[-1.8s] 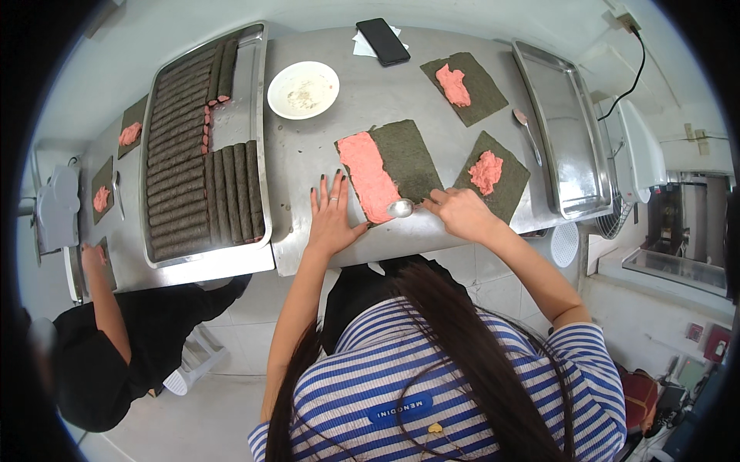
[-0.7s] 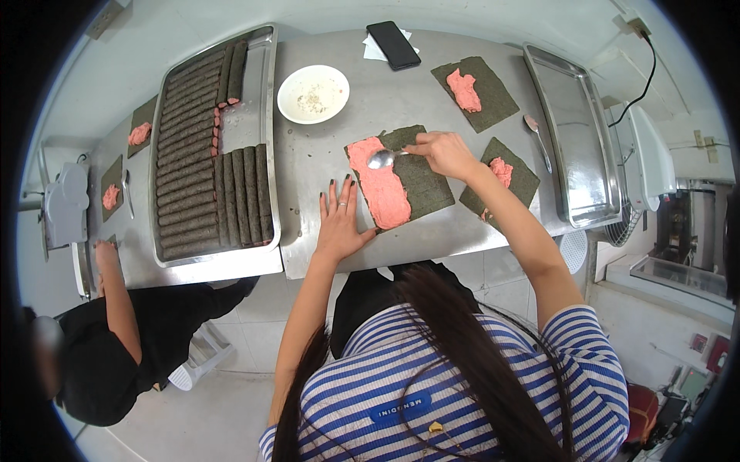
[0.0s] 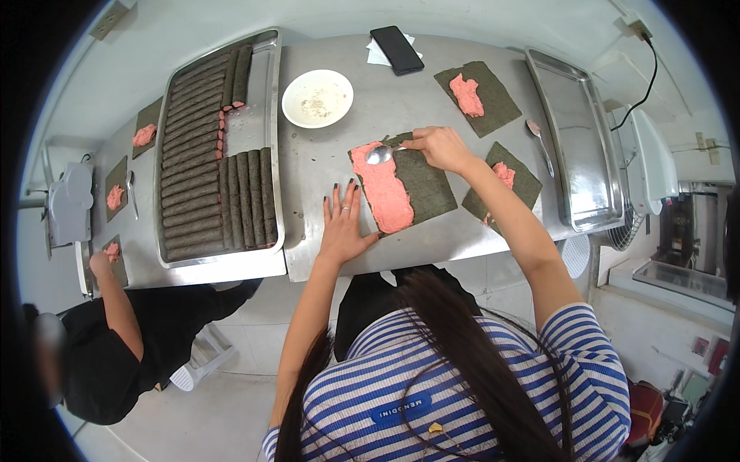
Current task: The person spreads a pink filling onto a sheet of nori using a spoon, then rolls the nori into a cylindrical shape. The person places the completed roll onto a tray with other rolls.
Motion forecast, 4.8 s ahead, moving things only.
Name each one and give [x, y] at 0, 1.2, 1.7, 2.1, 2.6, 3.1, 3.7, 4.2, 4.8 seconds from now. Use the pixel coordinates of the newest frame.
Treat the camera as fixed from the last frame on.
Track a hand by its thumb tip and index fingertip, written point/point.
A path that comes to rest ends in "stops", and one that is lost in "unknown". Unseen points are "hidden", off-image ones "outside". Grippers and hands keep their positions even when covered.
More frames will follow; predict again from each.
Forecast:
metal spoon: [392, 151] [390, 192] [406, 150] [408, 175] [431, 214] [404, 173] [411, 177] [405, 154] [410, 184]
right hand: [424, 147]/[404, 145] [422, 200]/[402, 192] [432, 159]/[419, 152] [434, 186]/[419, 177] [458, 226]/[443, 215] [435, 182]/[417, 175] [445, 182]/[424, 177] [436, 158]/[415, 153] [443, 194]/[424, 186]

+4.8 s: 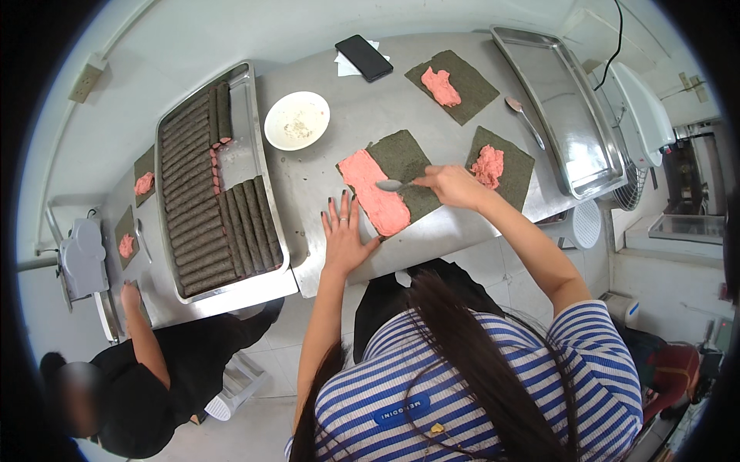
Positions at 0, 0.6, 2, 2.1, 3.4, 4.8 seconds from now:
metal spoon: [402, 185] [419, 217] [398, 230] [398, 223] [400, 205] [403, 200]
right hand: [436, 188]/[416, 183] [453, 230]/[434, 218] [434, 245]/[411, 231] [433, 239]/[410, 225] [433, 214]/[413, 208] [433, 183]/[412, 187]

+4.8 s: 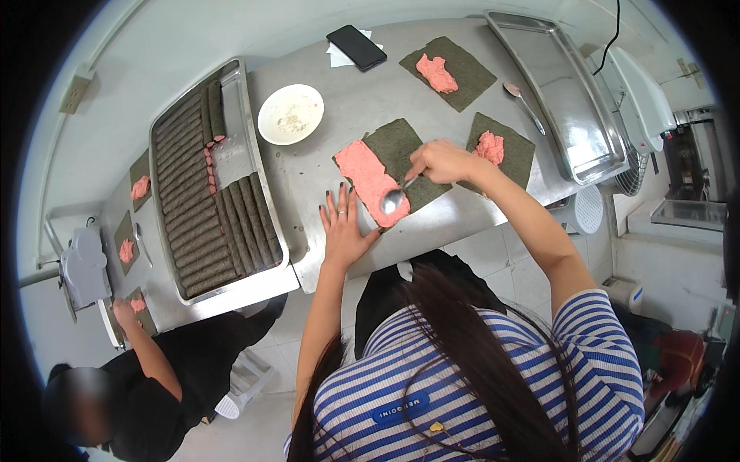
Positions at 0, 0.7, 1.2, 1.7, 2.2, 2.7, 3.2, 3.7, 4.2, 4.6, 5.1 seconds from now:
metal spoon: [401, 191] [381, 156] [370, 151] [390, 165] [380, 174] [386, 169] [374, 135] [367, 157] [375, 168] [380, 155] [391, 147]
right hand: [431, 172]/[410, 177] [418, 158]/[395, 158] [404, 142]/[382, 143] [423, 151]/[400, 154] [409, 157]/[386, 162] [419, 155]/[397, 159] [403, 140]/[388, 134] [390, 171]/[374, 159] [401, 180]/[384, 167] [409, 168]/[393, 161] [422, 153]/[409, 147]

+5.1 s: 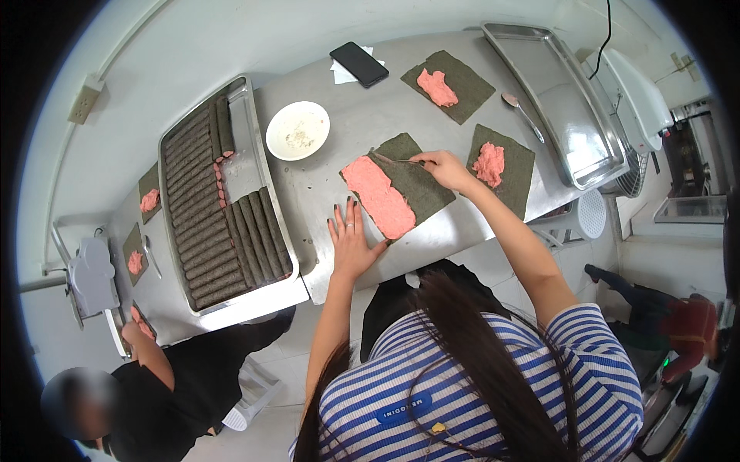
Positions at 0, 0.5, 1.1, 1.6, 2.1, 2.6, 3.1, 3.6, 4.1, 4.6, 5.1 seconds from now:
metal spoon: [395, 161] [406, 191] [442, 225] [413, 217] [417, 222] [404, 213] [397, 198] [393, 218] [390, 213] [414, 212] [410, 236]
right hand: [426, 166]/[413, 161] [438, 198]/[422, 192] [473, 234]/[458, 227] [439, 247]/[431, 225] [438, 261]/[432, 237] [424, 248]/[419, 226] [419, 228]/[411, 206] [420, 242]/[411, 221] [421, 235]/[410, 218] [441, 238]/[428, 220] [441, 255]/[428, 239]

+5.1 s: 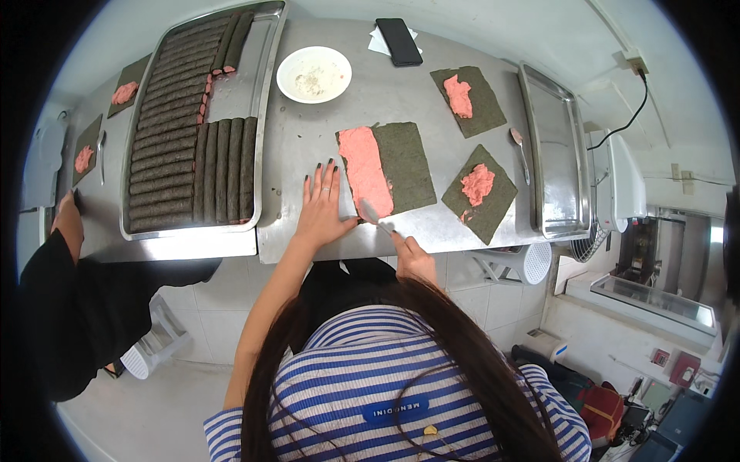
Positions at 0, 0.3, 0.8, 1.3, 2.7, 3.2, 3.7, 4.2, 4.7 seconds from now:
metal spoon: [379, 223] [393, 211] [378, 139] [376, 125] [362, 125] [384, 168] [389, 184] [395, 150] [413, 185]
right hand: [403, 252]/[396, 232] [423, 223]/[413, 213] [411, 146]/[397, 141] [406, 130]/[394, 126] [390, 115]/[386, 121] [410, 170]/[404, 168] [411, 188]/[405, 185] [416, 164]/[410, 165] [439, 202]/[431, 202]

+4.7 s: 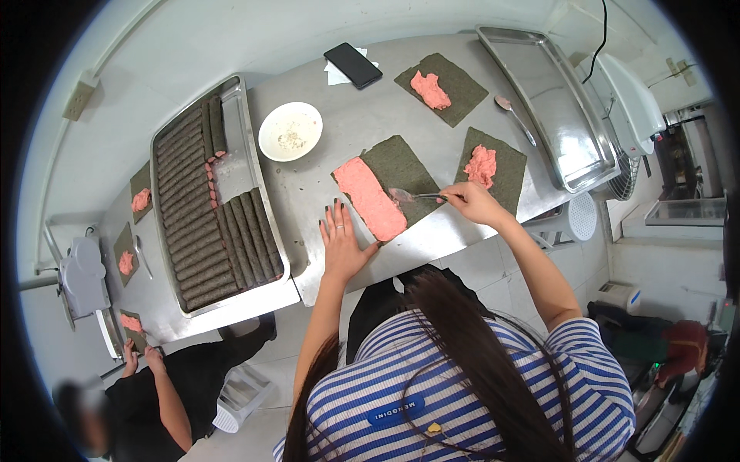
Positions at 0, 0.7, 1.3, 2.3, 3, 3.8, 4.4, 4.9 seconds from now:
metal spoon: [415, 195] [394, 182] [397, 176] [440, 128] [451, 131] stops
right hand: [450, 200]/[443, 202] [431, 187]/[422, 182] [428, 179]/[420, 179] [445, 147]/[438, 141] [447, 147]/[446, 145] [416, 218]/[416, 201] [416, 213]/[418, 196] [393, 236]/[409, 209]

